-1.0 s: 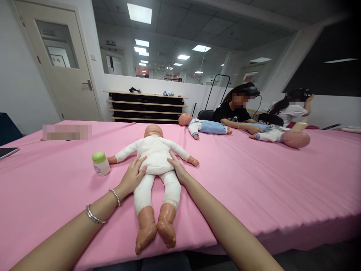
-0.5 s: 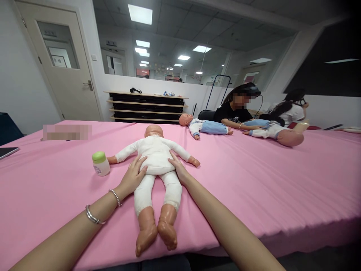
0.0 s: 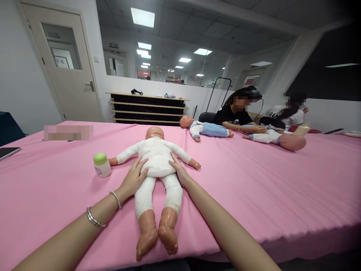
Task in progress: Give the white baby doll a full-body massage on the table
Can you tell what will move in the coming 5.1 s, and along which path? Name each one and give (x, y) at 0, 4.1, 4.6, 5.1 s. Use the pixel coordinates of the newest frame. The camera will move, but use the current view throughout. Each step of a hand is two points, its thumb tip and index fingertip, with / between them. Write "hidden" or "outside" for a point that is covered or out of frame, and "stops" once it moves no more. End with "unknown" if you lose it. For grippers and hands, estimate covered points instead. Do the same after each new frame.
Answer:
left hand: (147, 167)/(148, 159) (147, 167)/(148, 159) (147, 167)/(148, 159) (135, 161)/(130, 150)

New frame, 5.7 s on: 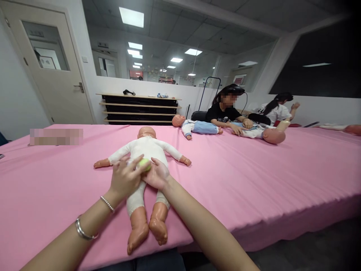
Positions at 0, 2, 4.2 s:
small bottle with green cap: (143, 166) (106, 166) (106, 166)
left hand: (139, 169)/(146, 160) (153, 183)/(158, 167) (152, 145)/(151, 139)
right hand: (150, 158)/(142, 156) (149, 153)/(138, 154) (147, 150)/(145, 142)

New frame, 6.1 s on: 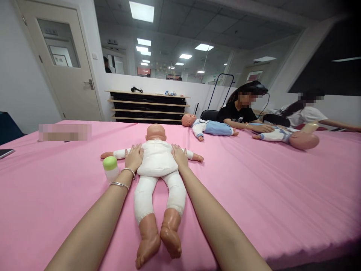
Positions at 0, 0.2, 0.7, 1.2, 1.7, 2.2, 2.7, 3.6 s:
left hand: (142, 150)/(143, 144) (136, 149)/(134, 144) (138, 151)/(142, 146) (138, 151)/(141, 146) (138, 151)/(141, 146) (138, 151)/(141, 147) (138, 151)/(141, 146) (136, 152)/(136, 147)
right hand: (173, 151)/(172, 145) (178, 150)/(180, 144) (173, 151)/(171, 148) (175, 151)/(173, 147) (176, 151)/(175, 148) (177, 151)/(177, 150) (177, 152)/(177, 150) (174, 153)/(175, 147)

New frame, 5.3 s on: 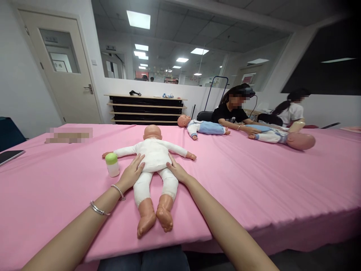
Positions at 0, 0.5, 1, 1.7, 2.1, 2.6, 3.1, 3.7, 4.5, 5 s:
right hand: (166, 162)/(168, 150) (164, 164)/(167, 150) (165, 164)/(167, 150) (164, 163)/(168, 150) (165, 164)/(167, 150) (165, 164)/(168, 150) (164, 163)/(167, 150) (164, 163)/(166, 150) (156, 167)/(154, 156) (162, 164)/(162, 153)

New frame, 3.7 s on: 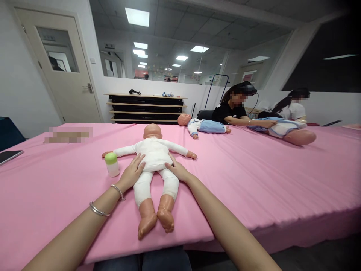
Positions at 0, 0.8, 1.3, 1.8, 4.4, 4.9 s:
left hand: (145, 162)/(145, 155) (151, 165)/(152, 156) (148, 163)/(148, 154) (146, 161)/(146, 153) (140, 169)/(141, 164) (140, 169)/(141, 164)
right hand: (165, 163)/(167, 150) (157, 167)/(154, 156) (162, 164)/(162, 152) (159, 163)/(157, 154) (169, 164)/(171, 161) (169, 164)/(171, 161)

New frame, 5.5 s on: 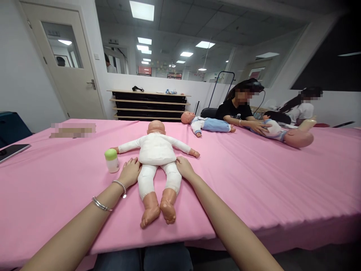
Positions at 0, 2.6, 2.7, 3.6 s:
left hand: (143, 165)/(144, 160) (143, 165)/(144, 160) (143, 165)/(144, 161) (135, 160)/(136, 156)
right hand: (172, 161)/(174, 157) (171, 159)/(173, 156) (171, 158)/(172, 156) (173, 150)/(168, 148)

